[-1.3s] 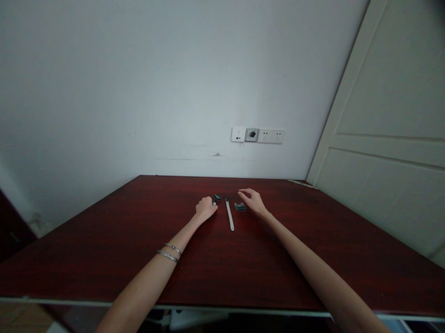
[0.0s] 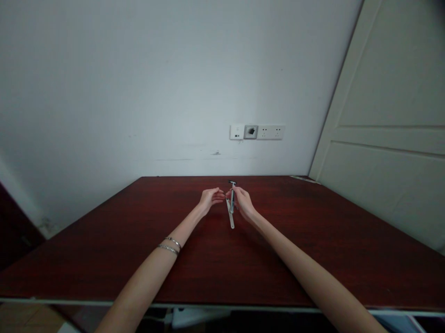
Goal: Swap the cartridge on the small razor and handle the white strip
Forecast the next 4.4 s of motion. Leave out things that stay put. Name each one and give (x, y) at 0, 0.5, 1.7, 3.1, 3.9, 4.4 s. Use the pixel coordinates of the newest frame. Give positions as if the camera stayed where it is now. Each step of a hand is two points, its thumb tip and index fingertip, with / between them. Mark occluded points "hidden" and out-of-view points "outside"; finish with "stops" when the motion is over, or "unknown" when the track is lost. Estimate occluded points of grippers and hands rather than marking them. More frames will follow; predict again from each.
grey and black razor handle: (232, 198) (229, 209) (234, 205) (233, 204) (233, 190) (225, 191)
dark razor cartridge head: (232, 182) (224, 192) (216, 197) (216, 203) hidden hidden
left hand: (219, 189)/(223, 193) (217, 184)/(229, 186) (211, 187)/(223, 191) (217, 193)/(219, 193) (231, 204)/(233, 195) (229, 197)/(230, 196)
right hand: (232, 186)/(230, 192) (227, 191)/(227, 203) (231, 189)/(231, 200) (231, 189)/(227, 199) (231, 189)/(232, 187) (236, 186)/(237, 181)

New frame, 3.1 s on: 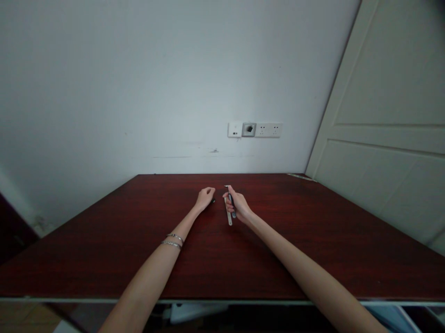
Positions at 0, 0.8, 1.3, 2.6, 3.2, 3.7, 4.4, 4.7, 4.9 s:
grey and black razor handle: (231, 202) (230, 188) (223, 189) (220, 188) (221, 193) stops
flat white toothbrush with dark bristles: (229, 215) (229, 215) (229, 215) (234, 195) (236, 179) (239, 181) (237, 188) stops
left hand: (215, 190)/(217, 191) (229, 201)/(230, 192) (227, 195)/(227, 194) (225, 193)/(224, 194) (222, 201)/(225, 197) stops
right hand: (229, 186)/(225, 196) (229, 187)/(229, 184) (234, 183)/(235, 179) (234, 196)/(233, 188) (249, 185)/(238, 177) (256, 187)/(243, 179) (257, 192)/(242, 185) stops

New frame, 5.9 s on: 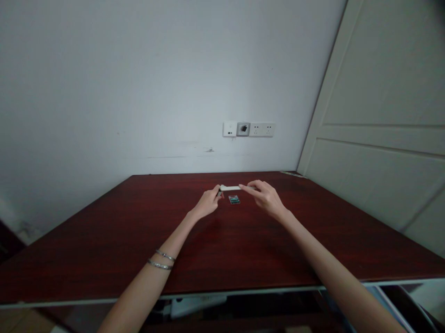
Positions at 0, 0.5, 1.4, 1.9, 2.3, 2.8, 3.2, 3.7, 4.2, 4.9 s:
flat white toothbrush with dark bristles: (236, 188) (239, 174) (233, 182) (235, 182) (234, 182) (235, 179) (236, 178) (238, 179) (239, 191) (234, 196)
left hand: (219, 197)/(224, 195) (222, 198)/(223, 193) (227, 200)/(225, 195) (226, 201)/(224, 196) (227, 200)/(224, 196) (226, 198)/(222, 193) (226, 198)/(223, 193) (226, 199)/(225, 194) (226, 199)/(226, 193) (230, 198)/(228, 193)
right hand: (257, 191)/(240, 186) (248, 183)/(241, 173) (239, 186)/(234, 180) (240, 186)/(236, 181) (240, 186)/(235, 180) (242, 182)/(236, 177) (243, 181)/(236, 176) (244, 182)/(238, 177) (239, 189)/(234, 193) (234, 192)/(230, 199)

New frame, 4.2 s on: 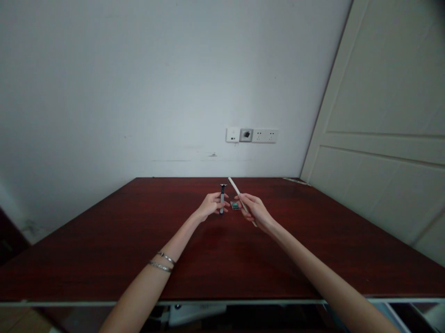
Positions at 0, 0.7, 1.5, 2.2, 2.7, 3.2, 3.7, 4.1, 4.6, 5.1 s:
flat white toothbrush with dark bristles: (241, 197) (236, 201) (237, 204) (238, 199) (237, 203) (235, 210) (237, 204) (235, 208) (237, 205) (239, 201)
right hand: (240, 195)/(236, 198) (235, 198)/(232, 204) (238, 197)/(233, 206) (236, 195)/(232, 206) (236, 196)/(233, 208) stops

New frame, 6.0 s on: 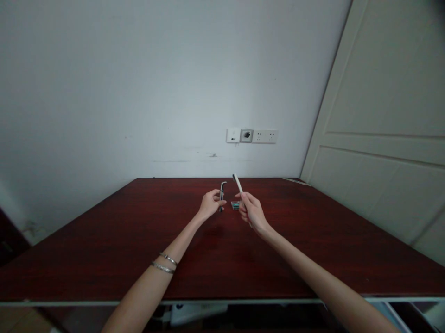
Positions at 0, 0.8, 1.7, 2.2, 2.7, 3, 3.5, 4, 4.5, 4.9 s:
flat white toothbrush with dark bristles: (242, 195) (235, 205) (238, 199) (236, 200) (234, 203) (234, 205) (234, 212) (240, 199) (235, 195) (236, 194)
right hand: (241, 194)/(237, 199) (235, 200)/(232, 207) (236, 199)/(232, 206) (236, 199)/(232, 205) (235, 200)/(231, 206) (235, 203)/(231, 209) (235, 206)/(232, 214) (239, 196)/(236, 203) (234, 195)/(231, 202) (233, 194)/(231, 201)

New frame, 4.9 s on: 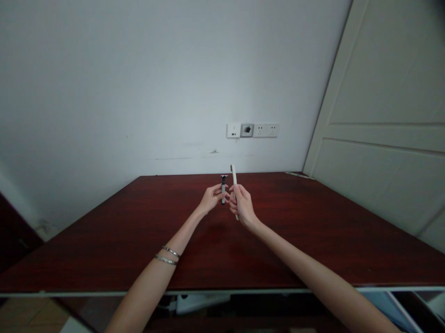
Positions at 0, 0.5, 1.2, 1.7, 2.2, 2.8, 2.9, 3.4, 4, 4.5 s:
flat white toothbrush with dark bristles: (236, 189) (233, 197) (233, 195) (230, 202) (242, 183) (237, 194) (240, 188) (238, 196) (239, 183) (245, 185)
right hand: (233, 189)/(230, 196) (232, 193)/(231, 200) (232, 192)/(230, 200) (230, 196)/(228, 203) (245, 188)/(238, 179) (244, 196)/(235, 188) (246, 194)/(237, 186) (244, 198)/(235, 191) (245, 187)/(238, 180) (249, 188)/(244, 182)

